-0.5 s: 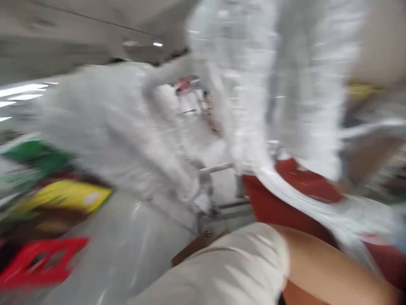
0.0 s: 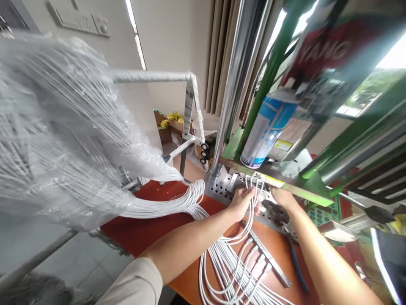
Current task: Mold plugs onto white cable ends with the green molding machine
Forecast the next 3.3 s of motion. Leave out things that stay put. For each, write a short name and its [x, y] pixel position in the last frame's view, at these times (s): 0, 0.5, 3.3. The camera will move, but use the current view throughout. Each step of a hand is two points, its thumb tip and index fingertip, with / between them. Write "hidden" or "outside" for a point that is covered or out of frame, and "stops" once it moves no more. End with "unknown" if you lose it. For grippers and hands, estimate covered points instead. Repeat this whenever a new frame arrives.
bunch of four white cables: [252, 200] [260, 216] hidden
bunch of four white cables: [247, 269] [247, 269] [253, 209]
left hand: [260, 185]/[261, 194] [269, 203]/[271, 213] [256, 191]/[260, 185]
right hand: [271, 175]/[271, 175] [278, 191]/[276, 190] [269, 181]/[264, 180]

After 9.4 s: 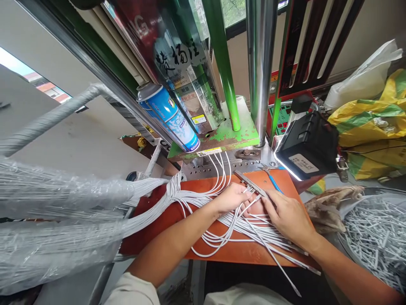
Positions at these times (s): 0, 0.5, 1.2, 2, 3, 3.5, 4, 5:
metal plug holder bar: [251, 185] [251, 184] [252, 185] [250, 186] [248, 188] [247, 187] [246, 189] [243, 188]
left hand: [256, 195]/[251, 202] [243, 182]/[241, 189] [246, 187]/[246, 194] [239, 184]/[239, 194] [247, 196]/[239, 197] [247, 200]/[243, 201] [249, 199]/[242, 204] [222, 154]/[226, 160]
right hand: [265, 198]/[262, 198] [267, 197]/[262, 195] [266, 198]/[263, 197] [262, 201]/[262, 203] [261, 201]/[261, 200] [261, 201]/[260, 201] [259, 202]/[259, 202] [256, 201]/[253, 193]

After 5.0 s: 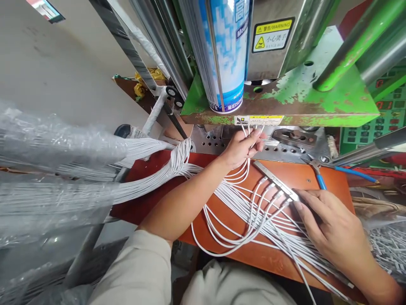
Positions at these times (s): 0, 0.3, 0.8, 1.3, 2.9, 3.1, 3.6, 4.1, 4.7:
metal plug holder bar: [277, 181] [280, 185] [286, 190] [286, 190] [286, 190] [275, 180] hidden hidden hidden
bunch of four white cables: [249, 151] [249, 146] [252, 142] [258, 146] hidden hidden hidden hidden hidden
bunch of four white cables: [259, 213] [259, 213] [259, 213] [259, 213] [259, 213] [262, 201] [262, 139] [257, 140] [254, 145]
left hand: [262, 129]/[266, 139] [262, 130]/[265, 139] [261, 125]/[264, 136] [261, 108]/[263, 123] [253, 212]/[257, 196] [289, 238]/[295, 208] [270, 155]/[265, 165] [260, 130]/[269, 129] [250, 132]/[258, 112]
right hand: [299, 206]/[294, 193] [308, 206]/[299, 192] [277, 99]/[271, 101] [290, 94]/[279, 100] [366, 240]/[360, 218] [298, 203]/[290, 197] [283, 99]/[279, 108] [272, 83]/[274, 81] [269, 118]/[271, 118]

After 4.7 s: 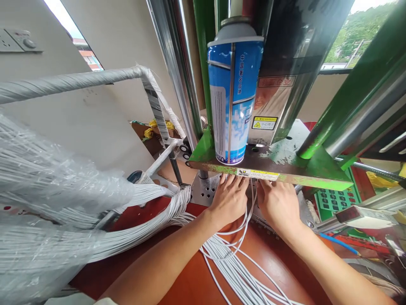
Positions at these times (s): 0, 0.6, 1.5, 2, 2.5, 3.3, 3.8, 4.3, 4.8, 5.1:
bunch of four white cables: hidden hidden hidden hidden hidden hidden [225, 259] outside outside [269, 287]
left hand: [245, 192]/[251, 177] [241, 190]/[248, 180] [239, 194]/[249, 176] [150, 302]/[173, 269] [149, 299]/[169, 269] [220, 253]/[209, 243] [218, 246]/[203, 252] outside outside [299, 285]/[286, 293]
right hand: [260, 184]/[261, 182] [252, 184]/[248, 180] [260, 199]/[259, 183] unknown

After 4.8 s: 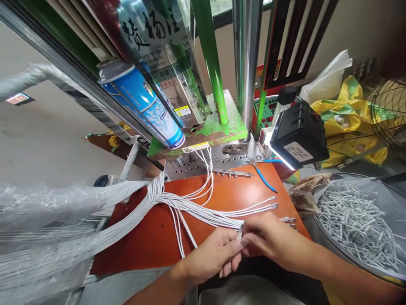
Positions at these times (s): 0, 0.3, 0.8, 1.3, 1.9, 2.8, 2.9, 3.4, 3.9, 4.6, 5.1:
metal plug holder bar: [231, 173] [226, 172] [234, 179] [232, 180] [232, 178] [234, 178] [234, 178] [234, 180] [233, 182] [231, 181] [230, 183]
bunch of four white cables: [239, 230] [223, 205] [221, 200] [222, 202] [220, 202] [218, 201] [220, 202] stops
left hand: [245, 238]/[244, 254] [238, 194]/[237, 204] [235, 188]/[229, 197] [234, 188]/[231, 198] [234, 185]/[227, 196] [218, 177]/[221, 185] [219, 180]/[222, 187] [219, 177]/[220, 186] [218, 180]/[217, 188] [217, 180]/[216, 186] [223, 193]/[223, 200]
right hand: [247, 227]/[249, 235] [239, 183]/[233, 182] [243, 188]/[244, 190] [240, 189]/[240, 190] [240, 187]/[240, 187] [242, 187]/[240, 186] [241, 187]/[240, 186] [240, 189]/[239, 188] [239, 192]/[236, 189] stops

